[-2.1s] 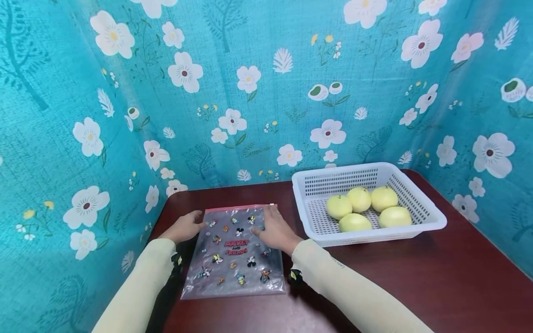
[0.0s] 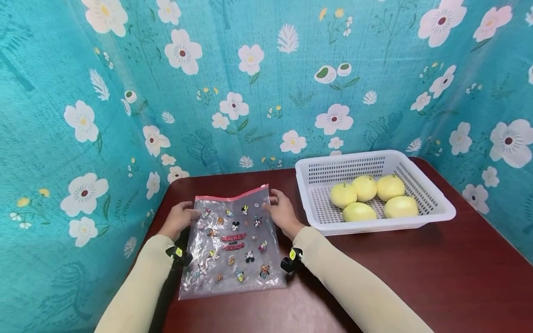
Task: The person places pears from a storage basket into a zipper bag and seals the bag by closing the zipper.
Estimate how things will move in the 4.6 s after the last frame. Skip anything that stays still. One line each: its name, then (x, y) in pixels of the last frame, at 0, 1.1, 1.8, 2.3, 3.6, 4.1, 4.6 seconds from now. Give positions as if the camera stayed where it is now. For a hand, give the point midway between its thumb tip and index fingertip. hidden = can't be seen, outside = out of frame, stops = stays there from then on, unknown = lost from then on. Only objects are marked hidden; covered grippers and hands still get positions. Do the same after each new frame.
clear zipper bag with cartoon print: (233, 242) (221, 228) (225, 214) (231, 201) (239, 181) (246, 184) (248, 187)
left hand: (198, 207) (180, 190) (179, 181) (183, 176) (199, 174) (208, 177) (215, 179)
right hand: (272, 196) (262, 177) (264, 161) (268, 151) (285, 139) (293, 134) (275, 149)

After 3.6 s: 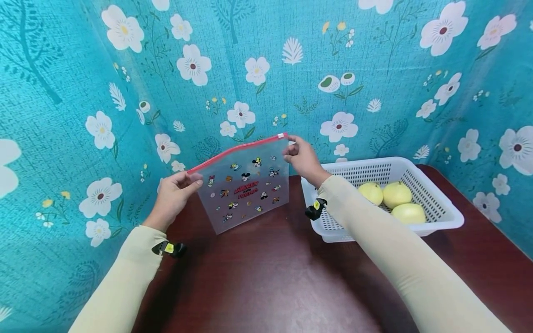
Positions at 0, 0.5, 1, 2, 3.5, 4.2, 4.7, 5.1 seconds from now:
clear zipper bag with cartoon print: (245, 186) (251, 189) (253, 191) (257, 191) stops
left hand: (206, 179) (215, 181) (221, 183) (232, 183) (263, 155) (257, 153) stops
right hand: (290, 145) (297, 140) (279, 155) (272, 154) (268, 157) (278, 160) (287, 162) (290, 164)

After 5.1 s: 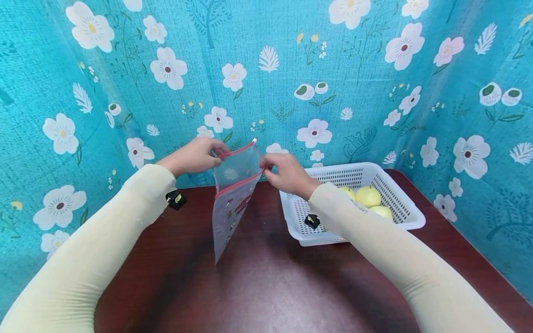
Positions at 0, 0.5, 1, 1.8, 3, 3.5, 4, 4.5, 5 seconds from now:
clear zipper bag with cartoon print: (234, 200) (236, 201) (236, 202) (238, 203) (238, 210) (238, 212) (241, 213) stops
left hand: (230, 158) (231, 158) (231, 164) (228, 168) (230, 176) (230, 179) (233, 183) (239, 183) (241, 183)
right hand: (267, 169) (270, 172) (273, 173) (278, 176) (284, 186) (286, 188) (289, 192) (295, 189) (307, 199)

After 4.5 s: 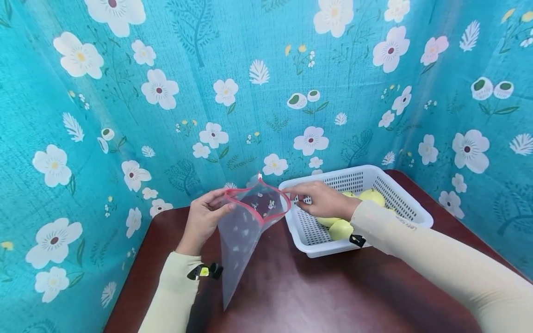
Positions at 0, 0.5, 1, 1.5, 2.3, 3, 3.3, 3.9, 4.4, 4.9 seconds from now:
yellow pear: (341, 230) (341, 230) (341, 230) (344, 227) (338, 227) (343, 226) (343, 225) (341, 220) (338, 211) (331, 204)
left hand: (237, 197) (239, 198) (239, 200) (238, 200) (242, 201) (243, 203) stops
right hand: (294, 199) (308, 208) (330, 233) (333, 230) (339, 231) (343, 229) (345, 229) (345, 224) (341, 215) (336, 207)

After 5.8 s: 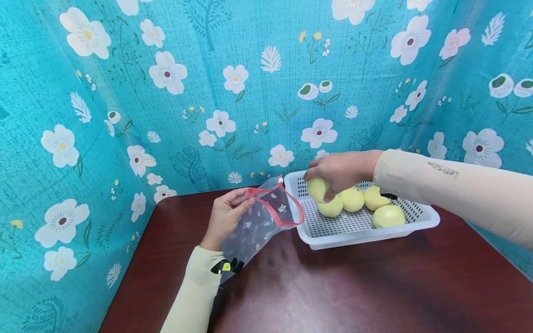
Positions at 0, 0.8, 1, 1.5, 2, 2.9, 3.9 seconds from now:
yellow pear: (319, 190) (301, 191) (297, 192) (293, 197) (290, 204) (277, 217) (260, 223)
right hand: (320, 192) (303, 194) (300, 196) (294, 202) (292, 209) (280, 218) (257, 223)

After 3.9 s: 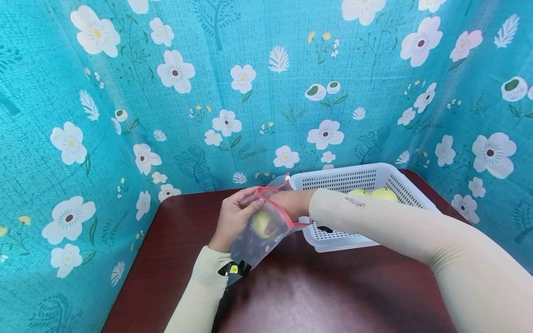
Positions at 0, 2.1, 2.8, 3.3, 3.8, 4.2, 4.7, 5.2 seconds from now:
yellow pear: (266, 224) hidden (258, 255) stops

